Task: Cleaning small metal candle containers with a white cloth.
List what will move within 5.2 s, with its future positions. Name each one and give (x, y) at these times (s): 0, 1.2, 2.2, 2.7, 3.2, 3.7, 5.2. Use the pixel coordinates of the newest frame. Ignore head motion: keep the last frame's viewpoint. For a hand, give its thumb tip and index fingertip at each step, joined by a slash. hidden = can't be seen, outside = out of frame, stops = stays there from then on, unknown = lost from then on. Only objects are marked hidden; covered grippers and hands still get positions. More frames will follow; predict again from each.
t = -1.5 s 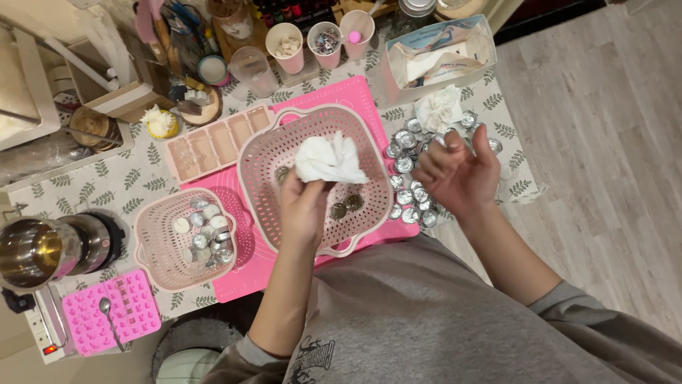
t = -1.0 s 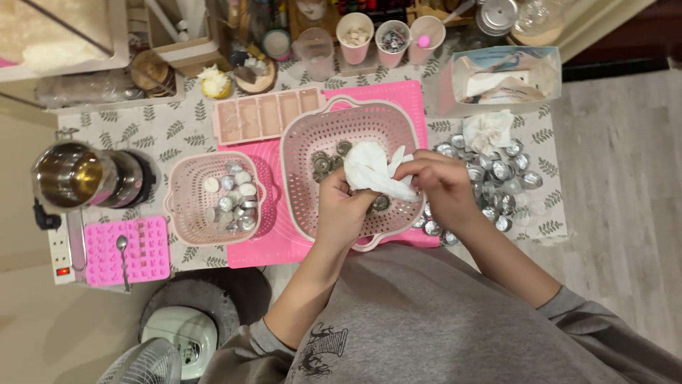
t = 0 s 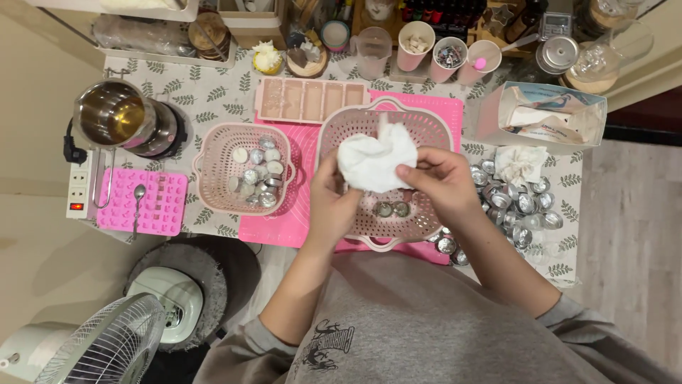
white cloth: (376, 159) (265, 160) (298, 149) (276, 140) (320, 153) (377, 166) (419, 170)
small metal candle cup: hidden hidden hidden (255, 143) (314, 159) (375, 166) (405, 160)
left hand: (368, 177)/(359, 147) (256, 165)/(261, 159) (248, 173)/(246, 156) (261, 157)/(261, 127) (324, 175)/(330, 149) (383, 173)/(384, 156) (409, 191)/(419, 148)
right hand: (404, 171)/(398, 164) (245, 182)/(259, 162) (296, 148)/(294, 155) (273, 148)/(270, 139) (329, 173)/(320, 158) (388, 184)/(377, 166) (422, 164)/(416, 174)

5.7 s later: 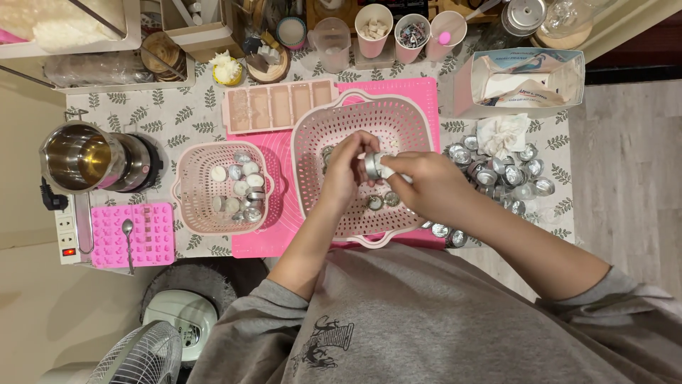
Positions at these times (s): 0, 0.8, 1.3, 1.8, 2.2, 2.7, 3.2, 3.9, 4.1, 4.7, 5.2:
white cloth: (388, 167) (380, 179) (372, 159) (384, 161) (382, 181) (379, 172) (389, 164) (410, 152) (407, 148) (404, 132) (403, 153)
small metal candle cup: (372, 166) (372, 168) (365, 160) hidden hidden hidden (376, 157) (358, 157) (355, 155) (358, 150) (372, 162)
left hand: (352, 133)/(375, 148) (375, 148)/(391, 133) (363, 140)/(392, 131) (378, 145)/(387, 116) (376, 157)/(392, 123) (369, 153)/(398, 130) (374, 153)/(381, 142) (341, 141)/(370, 154) (337, 139)/(369, 150) (334, 133)/(370, 141) (365, 145)/(385, 155)
right hand: (389, 177)/(379, 164) (380, 183)/(385, 194) (383, 179)/(377, 163) (387, 177)/(380, 173) (382, 178)/(386, 189) (389, 170)/(397, 175) (394, 158)/(403, 170) (418, 153)/(406, 144) (418, 152)/(402, 141) (416, 142)/(410, 127) (423, 131)/(402, 137)

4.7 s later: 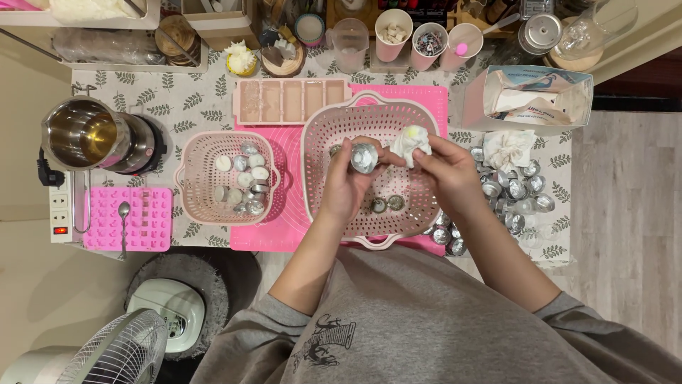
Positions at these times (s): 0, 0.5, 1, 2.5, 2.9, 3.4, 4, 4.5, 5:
white cloth: (410, 144) (407, 165) (391, 190) (414, 154) (432, 153) (436, 153) (425, 151) (423, 164) (392, 168)
small metal candle cup: (363, 158) (378, 171) (374, 169) (380, 179) (372, 169) (357, 163) (351, 164) (347, 163) (373, 178)
left hand: (342, 138)/(376, 150) (373, 154)/(391, 166) (369, 151)/(384, 166) (375, 166)/(393, 173) (349, 145)/(388, 167) (331, 139)/(378, 157) (323, 140)/(368, 158) (321, 136)/(365, 157) (362, 141)/(376, 177)
right hand: (420, 155)/(416, 140) (428, 145)/(406, 149) (402, 192)/(395, 173) (420, 152)/(402, 151) (434, 145)/(419, 147) (437, 148)/(429, 139) (426, 151)/(426, 146) (425, 175)/(413, 167) (403, 180)/(386, 165)

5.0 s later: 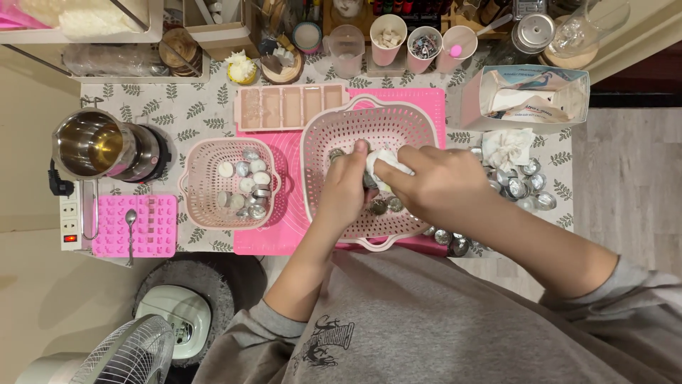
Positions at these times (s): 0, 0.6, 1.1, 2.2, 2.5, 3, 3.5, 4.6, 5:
white cloth: (386, 167) (388, 207) (400, 187) (399, 196) (400, 202) (421, 172) (412, 159) (408, 215) (411, 186)
small metal candle cup: (369, 178) hidden hidden (383, 171) (379, 176) (349, 169) (360, 181) (380, 188) (347, 166)
left hand: (357, 142)/(372, 177) (362, 161)/(374, 170) (373, 174)/(385, 152) (381, 143)/(407, 147) (365, 156)/(390, 173) (313, 160)/(355, 153) (316, 165)/(370, 173) (374, 184)/(388, 172) (311, 140)/(355, 145)
right hand: (398, 179)/(380, 165) (376, 191)/(368, 198) (397, 173)/(387, 181) (395, 181)/(382, 178) (394, 185)/(385, 188) (425, 156)/(408, 160) (420, 165)/(415, 151) (394, 189)/(386, 199) (424, 165)/(403, 158)

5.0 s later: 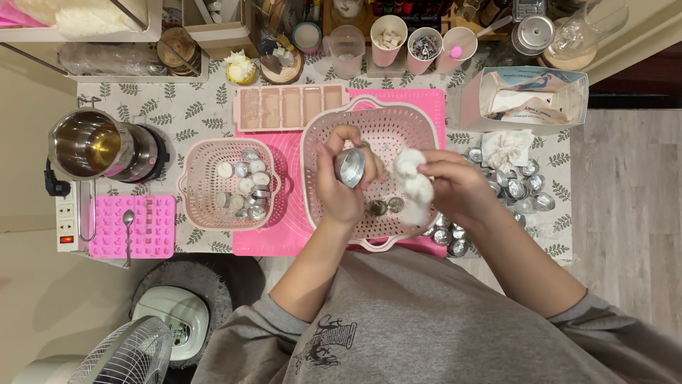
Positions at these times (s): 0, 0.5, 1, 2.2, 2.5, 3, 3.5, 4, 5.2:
white cloth: (413, 187) (410, 166) (394, 176) (391, 167) (381, 188) (408, 163) (398, 165) (391, 181) (395, 180)
small metal candle cup: (351, 166) (349, 161) (340, 162) (407, 166) (419, 163) (398, 154) hidden hidden hidden
left hand: (314, 141)/(358, 146) (319, 130)/(360, 135) (309, 131)/(346, 148) (341, 131)/(371, 130) (383, 192)/(387, 171) (389, 170)/(378, 157) (378, 174)/(375, 148) (369, 180)/(368, 171) (387, 178)/(397, 145)
right hand: (427, 166)/(406, 159) (439, 153)/(431, 143) (405, 162)/(401, 163) (406, 162)/(400, 165) (416, 161)/(412, 164) (405, 167)/(412, 162) (405, 174)/(415, 160) (402, 187)/(399, 178) (414, 173)/(418, 158)

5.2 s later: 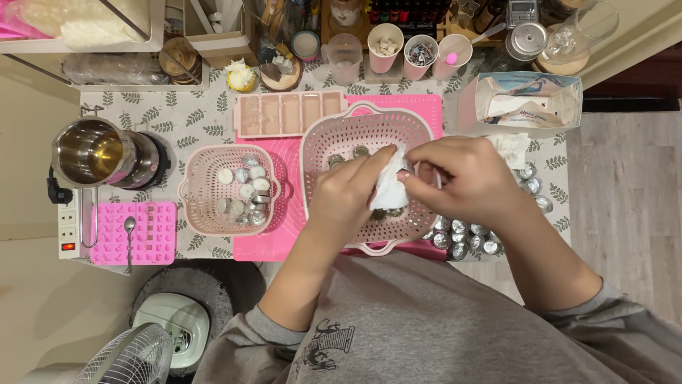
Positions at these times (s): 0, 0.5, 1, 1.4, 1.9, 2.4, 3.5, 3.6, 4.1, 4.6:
white cloth: (390, 181) (389, 154) (365, 164) (341, 141) (380, 167) (381, 158) (412, 186) (407, 189) (402, 193) (390, 218)
small metal candle cup: hidden (396, 153) (390, 159) (405, 145) hidden hidden hidden hidden (408, 177) (398, 195)
left hand: (382, 179)/(391, 147) (384, 167)/(375, 133) (363, 169)/(380, 160) (332, 145)/(344, 145) (366, 173)/(365, 154) (369, 159)/(373, 162) (390, 200)/(405, 178) (388, 201)/(399, 183) (385, 201)/(399, 190) (372, 213)/(383, 199)
right hand: (408, 174)/(412, 160) (407, 158)/(408, 152) (408, 156)/(410, 154) (427, 138)/(426, 128) (388, 175)/(389, 156) (382, 184)/(388, 156) (412, 201)/(406, 154) (409, 205)/(405, 162) (412, 200)/(392, 169) (406, 218)/(399, 174)

